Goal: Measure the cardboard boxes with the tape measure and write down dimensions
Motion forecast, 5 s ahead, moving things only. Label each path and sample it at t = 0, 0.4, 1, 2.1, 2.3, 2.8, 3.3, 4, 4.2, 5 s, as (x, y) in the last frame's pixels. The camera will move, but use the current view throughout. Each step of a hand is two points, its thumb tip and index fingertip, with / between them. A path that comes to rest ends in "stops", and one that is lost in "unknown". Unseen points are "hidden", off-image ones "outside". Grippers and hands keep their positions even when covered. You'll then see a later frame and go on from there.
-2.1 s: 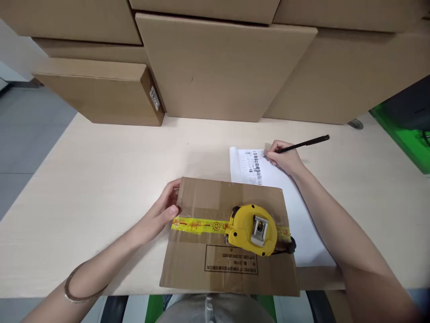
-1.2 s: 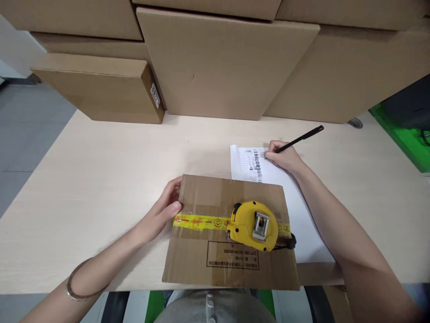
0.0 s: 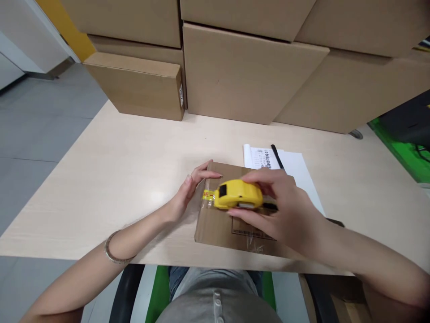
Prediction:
small taped SF cardboard box: (245, 215) (245, 215) (245, 215) (248, 210) (248, 208) (266, 187) (265, 192) (267, 186) (266, 187) (256, 215)
yellow tape measure: (239, 195) (246, 193) (333, 210) (355, 181) (341, 205) (411, 224) (249, 172) (362, 181) (373, 178) (332, 164)
left hand: (188, 174)/(219, 177) (207, 193)/(219, 179) (205, 191)/(217, 178) (192, 165)/(210, 172) (197, 163)/(221, 176) (211, 184)/(217, 162) (209, 171)/(211, 168) (211, 174)/(214, 165) (212, 175)/(215, 166) (211, 251)/(219, 226)
right hand: (232, 211)/(239, 186) (246, 209)/(249, 191) (324, 221)/(326, 198) (333, 178)/(327, 178) (332, 204)/(327, 204) (367, 227)/(375, 203) (235, 189)/(228, 168) (341, 192)/(345, 177) (348, 191)/(350, 175) (331, 152)/(318, 149)

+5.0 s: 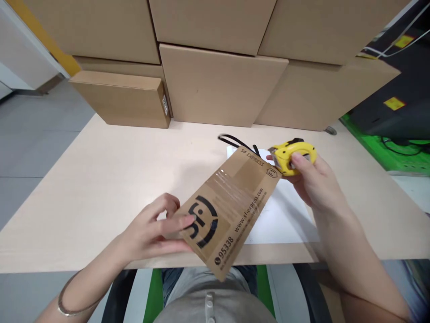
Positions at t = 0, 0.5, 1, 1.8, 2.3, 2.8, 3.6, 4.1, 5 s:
small taped SF cardboard box: (228, 208) (237, 208) (237, 210) (238, 212) (239, 201) (236, 203) (230, 206) stops
yellow tape measure: (294, 158) (276, 130) (260, 157) (261, 157) (278, 144) (286, 168) (249, 199) stops
black pen: (256, 150) (256, 150) (256, 150) (256, 150) (256, 150) (256, 150) (259, 153) (263, 159) (280, 151)
left hand: (189, 246)/(194, 221) (188, 189)/(201, 156) (216, 154)/(223, 152) (212, 154)/(226, 147) (216, 265)/(224, 238) unknown
right hand: (289, 148)/(283, 146) (260, 134)/(267, 111) (250, 168)/(242, 148) (251, 170)/(254, 153) (278, 136)/(276, 137) (277, 165)/(280, 168) (263, 162)/(271, 173) (259, 173)/(264, 186) (248, 157)/(259, 159)

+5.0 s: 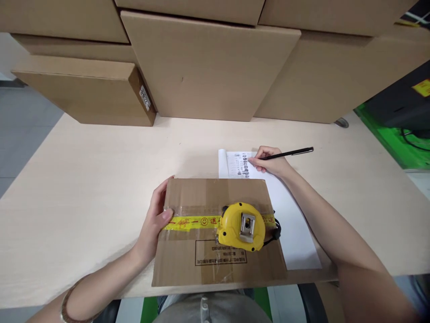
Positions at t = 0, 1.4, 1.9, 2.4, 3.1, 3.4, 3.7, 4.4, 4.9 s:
yellow tape measure: (242, 227) (242, 227) (242, 227) (242, 227) (242, 227) (242, 227) (242, 227) (242, 227) (178, 226)
black pen: (284, 154) (283, 153) (284, 151) (284, 151) (285, 150) (285, 150) (285, 148) (250, 161) (250, 161)
left hand: (173, 205)/(173, 180) (173, 204)/(173, 180) (173, 205)/(173, 180) (173, 205)/(173, 180) (172, 207)/(173, 180) (172, 207)/(173, 181) (172, 206)/(173, 180) (160, 210)/(181, 195) (143, 203)/(180, 196)
right hand: (245, 161)/(259, 162) (246, 161)/(261, 162) (248, 161)/(261, 162) (249, 162)/(261, 162) (251, 161)/(262, 162) (250, 161)/(262, 162) (250, 161)/(262, 161) (267, 178)/(259, 175) (183, 247)/(161, 214)

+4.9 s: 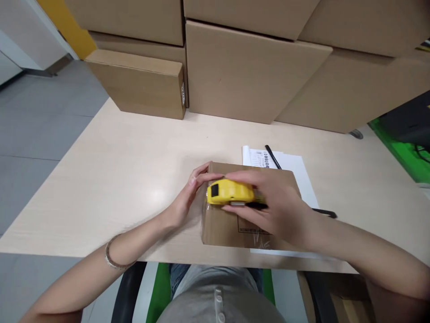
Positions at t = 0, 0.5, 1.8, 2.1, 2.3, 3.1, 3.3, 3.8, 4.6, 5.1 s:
small taped SF cardboard box: (250, 208) (250, 208) (250, 208) (254, 210) (267, 189) (266, 202) (267, 198) (262, 191) (245, 187) (260, 205)
yellow tape measure: (230, 192) (297, 196) (336, 176) (337, 193) (372, 221) (218, 176) (263, 178) (360, 189) (316, 199) (321, 145)
left hand: (193, 175)/(218, 176) (213, 192)/(220, 179) (193, 163)/(205, 164) (204, 164)/(220, 169) (209, 166)/(208, 153) (189, 160)/(211, 166) (210, 178)/(214, 170) (211, 177)/(214, 168) (188, 202)/(208, 175) (227, 258)/(242, 207)
right hand: (232, 210)/(221, 179) (296, 210)/(295, 182) (314, 177)/(312, 174) (331, 187)/(324, 196) (357, 222)/(349, 218) (215, 195)/(198, 169) (257, 195)/(241, 170) (339, 200)/(346, 176) (303, 211)/(305, 188) (330, 133)/(301, 136)

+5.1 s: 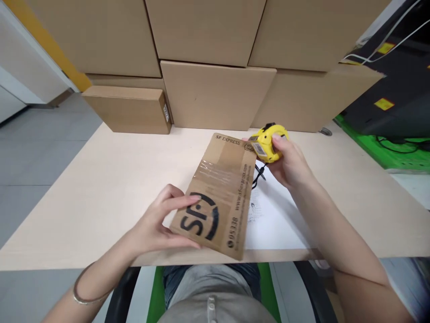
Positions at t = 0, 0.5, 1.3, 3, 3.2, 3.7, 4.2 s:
small taped SF cardboard box: (218, 195) (226, 201) stops
yellow tape measure: (269, 144) (263, 133) (275, 157) (277, 172) (269, 181) (247, 195) (247, 195)
black pen: (260, 172) (260, 172) (260, 172) (260, 172) (260, 172) (260, 172) (259, 144)
left hand: (197, 244)/(200, 196) (165, 189)/(192, 163) (207, 159)/(208, 157) (186, 179)/(198, 165) (197, 183)/(197, 165) (196, 184)/(195, 168) (193, 184)/(194, 169)
right hand: (266, 133)/(254, 138) (250, 139)/(253, 126) (262, 168)/(265, 150) (269, 168)/(270, 169) (261, 177)/(261, 177) (263, 158)/(267, 167) (253, 156)/(259, 165)

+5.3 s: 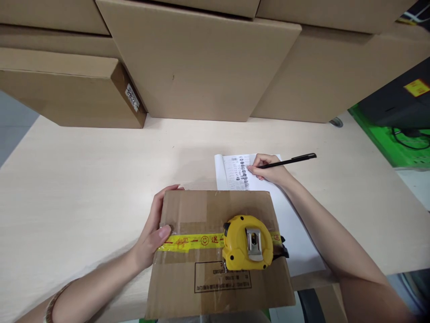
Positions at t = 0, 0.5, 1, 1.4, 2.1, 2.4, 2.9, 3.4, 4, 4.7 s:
yellow tape measure: (248, 243) (248, 243) (248, 243) (248, 243) (248, 243) (248, 243) (248, 243) (248, 243) (249, 255) (202, 249)
black pen: (284, 162) (284, 161) (285, 161) (285, 161) (289, 160) (290, 161) (289, 159) (263, 162) (248, 190) (248, 190)
left hand: (166, 224)/(174, 189) (167, 222)/(174, 189) (166, 222)/(174, 188) (166, 224)/(174, 189) (166, 224)/(175, 189) (166, 224)/(175, 189) (166, 224)/(175, 189) (169, 225)/(167, 186) (148, 213)/(185, 210) (163, 237)/(184, 215)
right hand: (244, 169)/(258, 170) (245, 168)/(259, 170) (246, 168)/(260, 170) (247, 168)/(261, 169) (249, 167)/(263, 168) (248, 168)/(262, 170) (251, 167)/(262, 167) (256, 172)/(270, 184) (247, 276)/(240, 228) (208, 262)/(196, 236)

